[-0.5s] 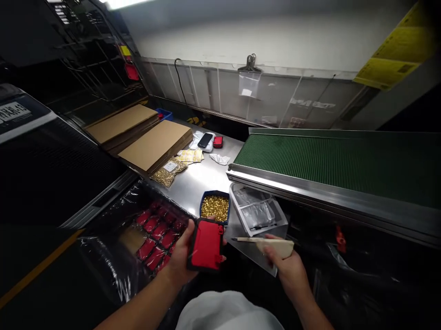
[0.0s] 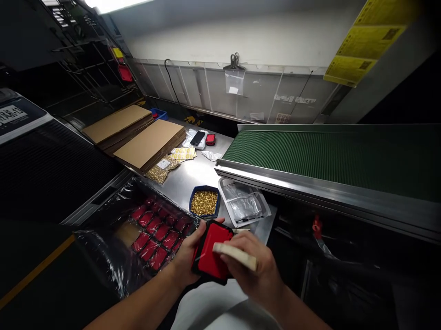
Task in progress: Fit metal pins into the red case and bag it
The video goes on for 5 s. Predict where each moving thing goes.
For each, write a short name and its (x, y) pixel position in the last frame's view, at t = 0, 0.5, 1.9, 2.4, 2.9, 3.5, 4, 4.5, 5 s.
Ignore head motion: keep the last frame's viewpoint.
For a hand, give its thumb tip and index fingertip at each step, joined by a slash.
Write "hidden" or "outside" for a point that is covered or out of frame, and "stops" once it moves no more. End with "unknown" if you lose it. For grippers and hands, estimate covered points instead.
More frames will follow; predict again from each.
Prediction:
red and black plastic case: (214, 251) (211, 250) (227, 258) (230, 267) (228, 277) (227, 277) (208, 261) (203, 260) (203, 270)
flat pale wooden tool: (236, 256) (245, 244) (261, 228) stops
metal nail clipper: hidden hidden hidden hidden hidden hidden (254, 248) (252, 245) (246, 242)
left hand: (204, 221)/(221, 219) (201, 219)/(222, 219) (202, 231)/(208, 236) (218, 293)/(241, 235) outside/(237, 240) outside/(233, 243) (211, 289)/(209, 232) (217, 290)/(213, 232) (206, 290)/(215, 238)
right hand: (230, 261)/(227, 253) (237, 254)/(235, 242) (236, 256)/(234, 243) (238, 311)/(250, 243) (249, 283)/(243, 251) (264, 251)/(245, 244) (252, 253)/(255, 248) (253, 246)/(253, 247) (250, 252)/(250, 232)

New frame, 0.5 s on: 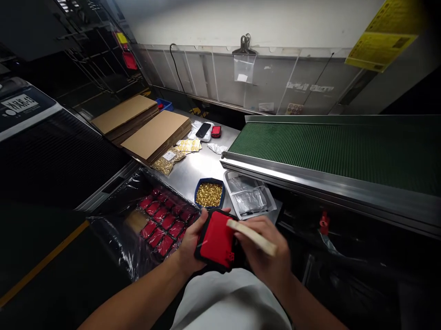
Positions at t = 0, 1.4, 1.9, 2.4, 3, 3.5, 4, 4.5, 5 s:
red and black plastic case: (217, 240) (233, 249) (237, 258) (235, 268) (234, 267) (214, 251) (210, 250) (210, 259) (203, 264)
flat pale wooden tool: (252, 237) (266, 222) stops
metal nail clipper: hidden hidden hidden hidden hidden (258, 241) (257, 238) (254, 235) (238, 249)
left hand: (208, 210)/(229, 211) (209, 222)/(214, 227) (226, 282)/(249, 228) (238, 325)/(245, 233) outside/(241, 235) (218, 277)/(215, 224) (223, 279)/(220, 224) (212, 278)/(223, 229) (196, 287)/(215, 235)
right hand: (244, 245)/(242, 234) (242, 247)/(240, 235) (245, 300)/(258, 236) (257, 274)/(251, 244) (272, 244)/(252, 237) (256, 245)/(259, 241) (257, 239)/(257, 239) (258, 244)/(258, 225) (243, 259)/(240, 241)

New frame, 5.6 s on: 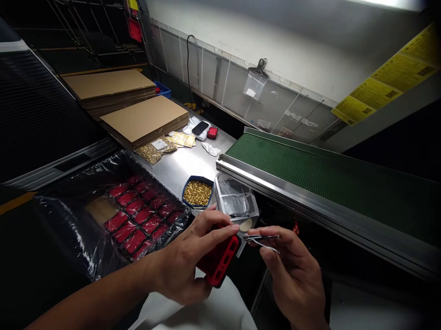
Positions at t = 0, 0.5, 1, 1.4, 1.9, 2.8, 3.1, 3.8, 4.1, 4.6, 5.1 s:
red and black plastic case: (219, 258) (220, 264) (218, 266) (218, 268) (215, 266) (213, 258) (213, 261) (203, 255) (193, 267) (196, 269) (199, 267)
metal nail clipper: (260, 240) (255, 249) (258, 249) (254, 253) (254, 248) (254, 260) (249, 261) (256, 234) (244, 248) (244, 244) (242, 255)
left hand: (204, 277)/(240, 229) (202, 280)/(241, 235) (202, 283)/(240, 235) (202, 285)/(238, 238) (205, 284)/(233, 235) (231, 286)/(228, 226) (232, 278)/(227, 231) (218, 251)/(218, 231) (202, 250)/(204, 237) (205, 239)/(203, 244) (205, 241)/(203, 248)
right hand: (263, 249)/(262, 232) (260, 261)/(254, 241) (262, 264)/(259, 243) (259, 267)/(255, 249) (256, 257)/(258, 241) (255, 272)/(259, 252) (250, 275)/(254, 256) (255, 240)/(262, 229) (242, 249)/(243, 247) (243, 249)/(245, 245) (241, 259)/(241, 257)

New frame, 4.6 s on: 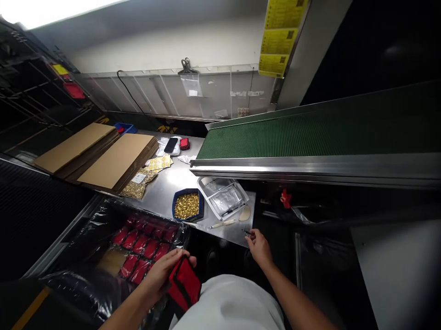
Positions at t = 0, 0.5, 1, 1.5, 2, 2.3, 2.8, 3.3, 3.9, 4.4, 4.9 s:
red and black plastic case: (184, 283) (194, 279) (193, 266) (180, 277) (187, 275) (186, 276) (186, 277) (192, 271) (201, 250) (203, 251) (206, 256)
metal nail clipper: (249, 234) (249, 245) (201, 246) (177, 256) (183, 254) (185, 248) (182, 251) (189, 266) (219, 219) stops
left hand: (186, 251)/(189, 255) (193, 251)/(194, 258) (179, 237)/(197, 235) (166, 236)/(191, 237) (172, 232)/(197, 236) (174, 229)/(199, 235) (178, 228)/(200, 239) (176, 226)/(202, 239) (179, 242)/(184, 228) (205, 256)/(191, 230) (197, 250)/(199, 227)
right hand: (249, 239)/(250, 234) (248, 249)/(249, 247) (199, 251)/(202, 247) (178, 263)/(178, 259) (186, 259)/(187, 262) (195, 256)/(181, 242) (195, 255)/(178, 245) (200, 269)/(188, 254) (222, 215)/(218, 221) stops

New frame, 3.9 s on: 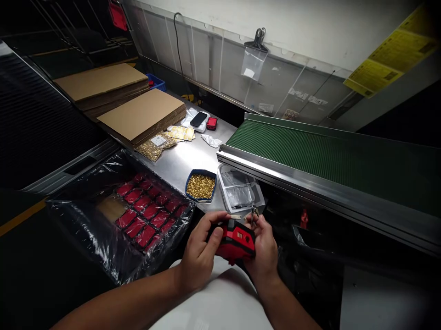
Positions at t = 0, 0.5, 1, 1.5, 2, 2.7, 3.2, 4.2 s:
red and black plastic case: (235, 241) (236, 243) (237, 248) (236, 239) (240, 243) (233, 262) (229, 254) (178, 268)
metal nail clipper: (254, 217) (252, 216) (250, 218) (255, 219) (262, 221) (248, 225) (250, 236) hidden
left hand: (219, 227)/(224, 214) (242, 250)/(232, 219) (238, 242)/(237, 218) (237, 248)/(232, 224) (240, 254)/(228, 239) (245, 254)/(249, 246) (225, 281)/(243, 228) (177, 247)/(180, 242)
right hand: (261, 215)/(249, 218) (259, 214)/(247, 218) (255, 213)/(247, 219) (263, 219)/(251, 219) (272, 222)/(256, 225) (253, 235)/(244, 235) (248, 235)/(250, 238) (239, 213)/(238, 215)

